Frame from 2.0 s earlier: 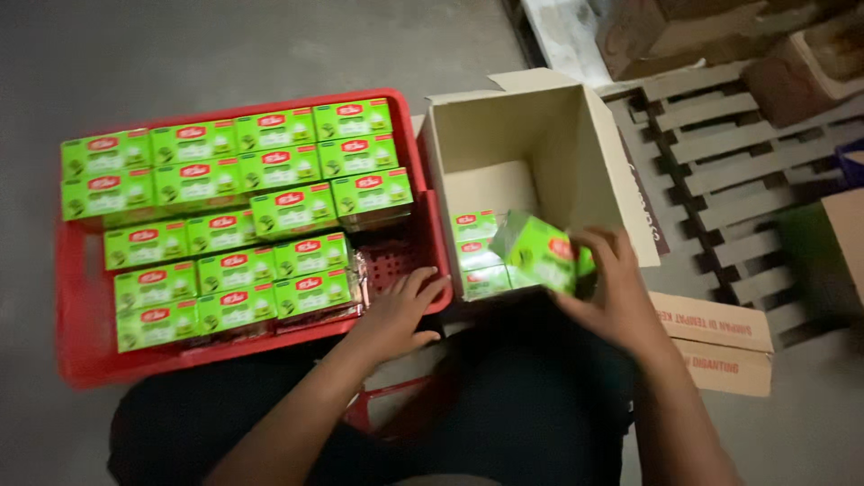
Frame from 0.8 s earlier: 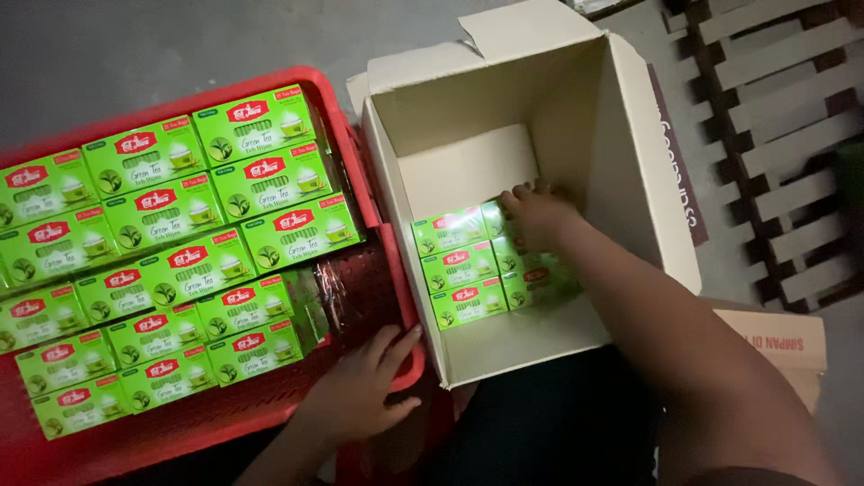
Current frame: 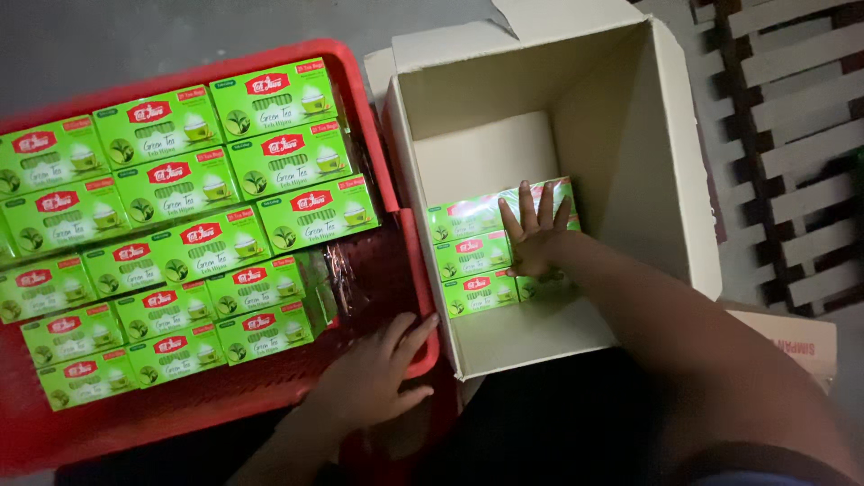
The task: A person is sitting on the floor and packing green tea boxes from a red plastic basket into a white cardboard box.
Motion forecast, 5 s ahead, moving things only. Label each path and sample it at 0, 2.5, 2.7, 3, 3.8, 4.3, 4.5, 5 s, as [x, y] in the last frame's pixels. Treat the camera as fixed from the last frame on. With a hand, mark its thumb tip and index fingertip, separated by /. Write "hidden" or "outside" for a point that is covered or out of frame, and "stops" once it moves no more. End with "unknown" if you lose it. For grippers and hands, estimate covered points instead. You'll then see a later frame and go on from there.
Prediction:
green tea box: [211, 243] [174, 270] [98, 316] [116, 446] [501, 484] [570, 259] [506, 189] [452, 187]
left hand: [431, 398]/[433, 325] [190, 310]/[91, 253] [135, 350]/[17, 286] [137, 484]/[83, 438] outside/[375, 440] [429, 406]/[434, 347] [430, 402]/[433, 345] [428, 395]/[431, 341]
right hand: [512, 282]/[504, 207] [465, 331]/[429, 312] [430, 363]/[395, 344] [423, 401]/[382, 371] outside/[534, 461] [588, 312]/[606, 248] [544, 235]/[537, 177] [480, 204]/[462, 177]

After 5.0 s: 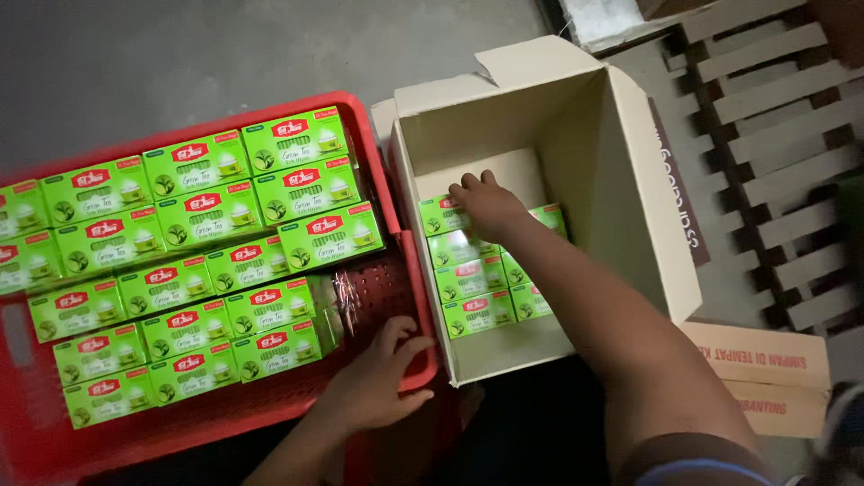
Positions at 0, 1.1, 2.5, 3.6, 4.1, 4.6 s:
green tea box: [331, 236] [331, 236] [331, 236] [322, 257] [293, 444] outside
left hand: [429, 401]/[431, 349] [428, 404]/[427, 351] [303, 363]/[295, 343] [330, 299]/[291, 259] [303, 463]/[254, 420] outside/[364, 481]
right hand: [475, 227]/[458, 203] [448, 286]/[446, 212] [435, 415]/[409, 389] [445, 389]/[416, 373] [429, 424]/[412, 394] outside/[431, 457]

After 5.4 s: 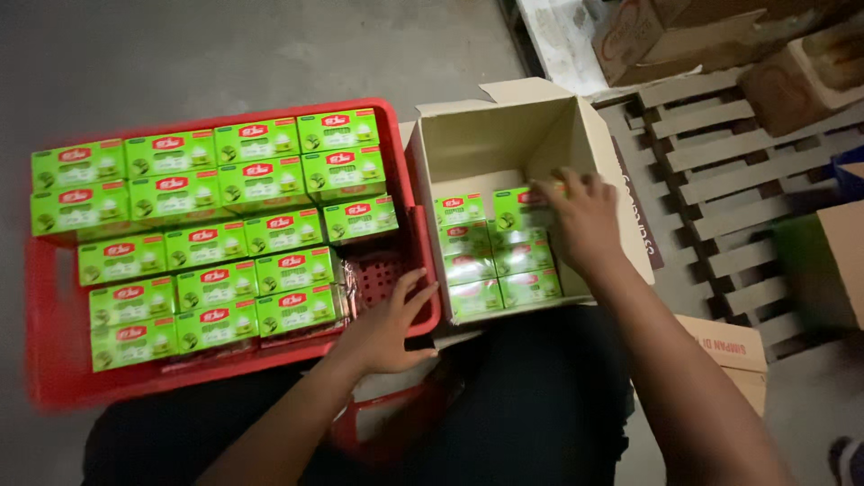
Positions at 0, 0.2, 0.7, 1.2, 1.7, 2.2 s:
green tea box: [527, 208] [512, 199] [510, 192] [510, 206] [512, 205] [505, 203]
right hand: [554, 223]/[539, 198] [540, 206]/[524, 186] [535, 211]/[517, 180] [498, 228]/[503, 193] [476, 244]/[482, 201] [508, 218]/[506, 199]

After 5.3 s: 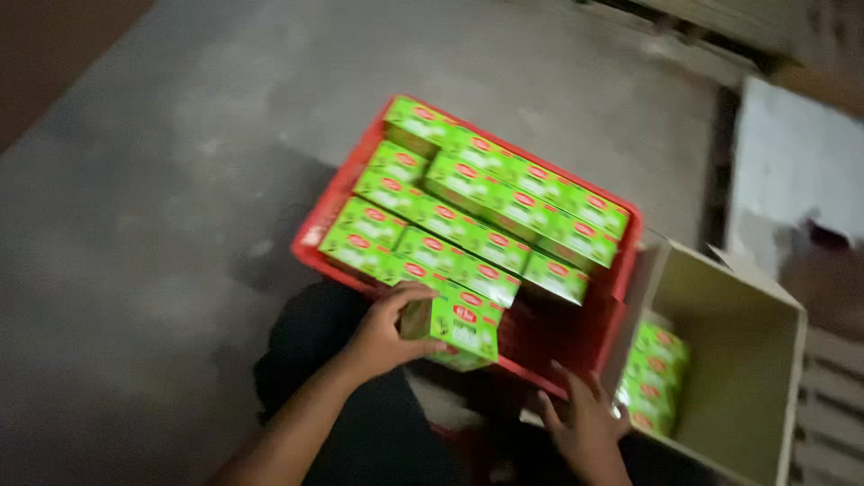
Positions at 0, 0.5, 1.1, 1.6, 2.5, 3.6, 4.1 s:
green tea box: [455, 325] [600, 457] [747, 380] [646, 303] [634, 303] stops
left hand: [444, 349]/[437, 303] outside/[578, 393] [573, 418]/[596, 381] [579, 412]/[606, 384] [583, 416]/[603, 388] [578, 415]/[600, 387] [586, 421]/[602, 386]
right hand: [538, 407]/[554, 371] outside/[605, 442] [720, 418]/[767, 387] [638, 329]/[641, 308] [620, 333]/[633, 292] [597, 330]/[609, 300] [661, 394]/[659, 377]

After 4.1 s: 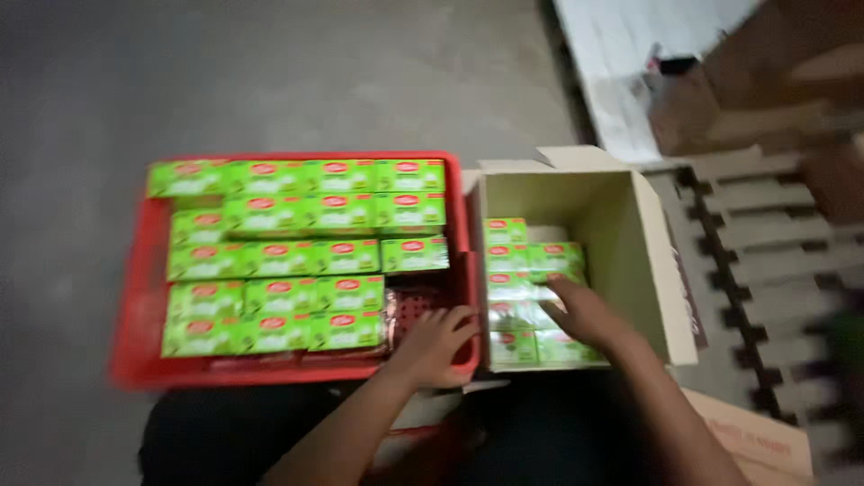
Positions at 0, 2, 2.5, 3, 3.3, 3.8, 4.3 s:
green tea box: [188, 177] [156, 180] [134, 246] [356, 414] [433, 437] [594, 288] [545, 211]
left hand: [472, 381]/[475, 338] [165, 212]/[132, 172] [165, 277]/[120, 244] [358, 457]/[352, 367] [422, 481]/[424, 372] [441, 399]/[457, 350] [445, 387]/[461, 345]

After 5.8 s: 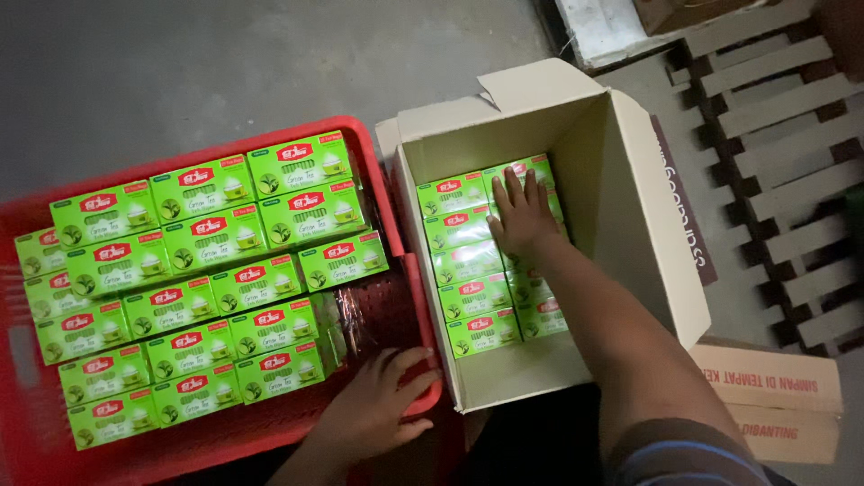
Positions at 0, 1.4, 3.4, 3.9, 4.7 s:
green tea box: [119, 265] [119, 265] [56, 373] outside [523, 302]
left hand: [428, 429]/[437, 379] [419, 457]/[416, 412] [37, 428]/outside outside [418, 429]/[429, 381]
right hand: [489, 221]/[497, 183] [536, 377]/[534, 367] [438, 391]/[419, 365] outside/[359, 472] [541, 367]/[547, 307]

